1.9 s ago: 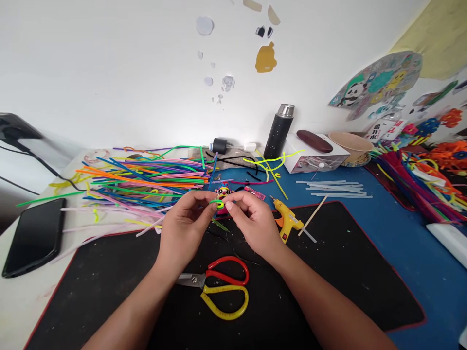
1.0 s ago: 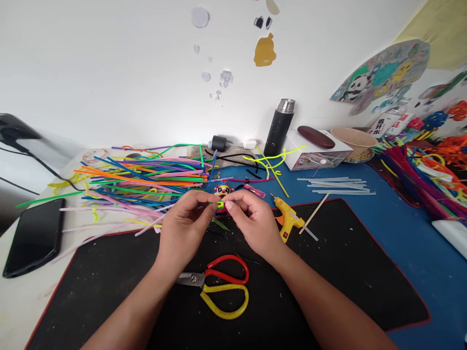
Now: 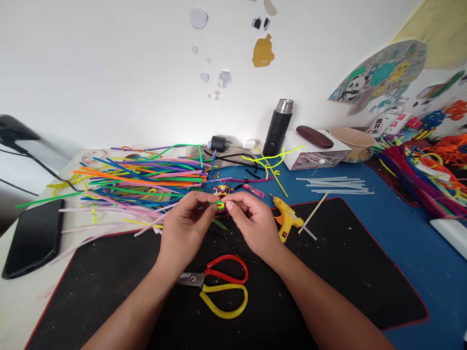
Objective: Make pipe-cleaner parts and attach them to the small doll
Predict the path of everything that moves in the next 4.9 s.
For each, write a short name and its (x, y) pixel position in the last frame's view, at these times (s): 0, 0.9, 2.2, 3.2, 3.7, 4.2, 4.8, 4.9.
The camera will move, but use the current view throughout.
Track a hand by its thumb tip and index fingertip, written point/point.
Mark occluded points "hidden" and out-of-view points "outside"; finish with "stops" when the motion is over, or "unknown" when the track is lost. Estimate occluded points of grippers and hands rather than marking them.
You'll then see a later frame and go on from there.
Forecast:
left hand: (219, 204)/(218, 202) (220, 205)/(207, 181) (220, 206)/(217, 197) (224, 205)/(220, 204) (224, 208)/(221, 207) (216, 202)/(215, 201) (222, 207)/(225, 207) (223, 208)/(226, 207)
right hand: (227, 202)/(222, 204) (227, 204)/(223, 206) (230, 204)/(224, 205) (224, 209)/(224, 211) (229, 205)/(228, 209) stops

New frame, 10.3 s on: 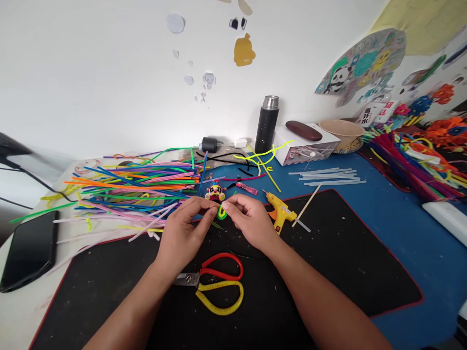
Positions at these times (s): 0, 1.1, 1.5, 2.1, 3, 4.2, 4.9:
green and yellow pipe-cleaner loop: (222, 212) (220, 208) (220, 208) (217, 205) (215, 212) (215, 216) (214, 218)
left hand: (214, 209)/(218, 212) (221, 213)/(219, 210) (222, 214)/(218, 208) (220, 208)/(213, 204) (214, 205)/(213, 211) (216, 209)/(215, 215) (217, 211)/(214, 214)
right hand: (222, 203)/(223, 211) (221, 204)/(222, 212) (222, 202)/(222, 210) (219, 207)/(218, 211) (218, 210)/(219, 216) (218, 213)/(218, 219) (218, 215)/(218, 221)

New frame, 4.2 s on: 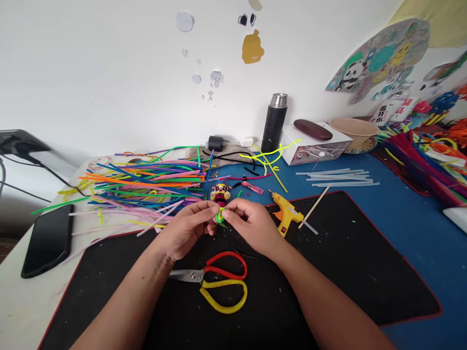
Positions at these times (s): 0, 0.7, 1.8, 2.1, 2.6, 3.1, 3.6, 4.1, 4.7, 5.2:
left hand: (222, 208)/(220, 213) (222, 209)/(219, 212) (223, 205)/(221, 210) (218, 199)/(220, 211) (227, 210)/(222, 205) (223, 210)/(221, 207) (220, 210)/(222, 209) (221, 211)/(222, 209) (223, 208)/(219, 206) (224, 212)/(223, 208)

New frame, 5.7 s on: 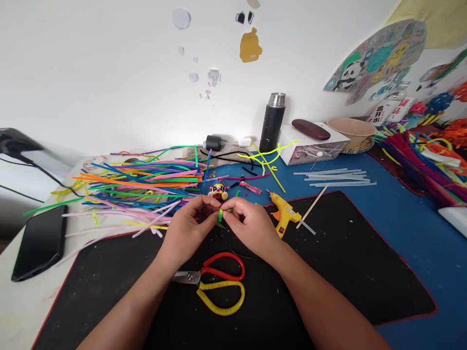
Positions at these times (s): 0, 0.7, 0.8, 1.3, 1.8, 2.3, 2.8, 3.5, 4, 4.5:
green and yellow pipe-cleaner loop: (220, 216) (220, 217) (220, 217) (220, 217) (219, 217) (219, 217) (216, 211) (218, 209) (220, 207) (222, 207)
left hand: (221, 212)/(219, 207) (219, 214)/(219, 204) (220, 214)/(218, 204) (218, 214)/(218, 201) (219, 215)/(218, 201) (218, 214)/(217, 200) (213, 210)/(213, 198) (214, 209)/(214, 198) (218, 208)/(217, 197) (221, 206)/(219, 200)

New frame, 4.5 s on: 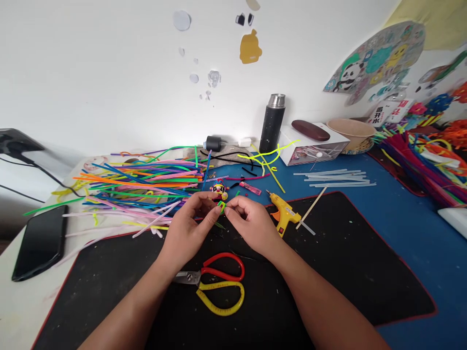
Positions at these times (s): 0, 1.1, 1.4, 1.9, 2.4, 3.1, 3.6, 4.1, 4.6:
left hand: (221, 206)/(218, 200) (222, 206)/(221, 199) (218, 202)/(219, 199) (210, 197)/(205, 218) (224, 210)/(218, 211) (213, 199)/(210, 213) (224, 213)/(218, 216) (222, 208)/(219, 210) (224, 215)/(220, 214)

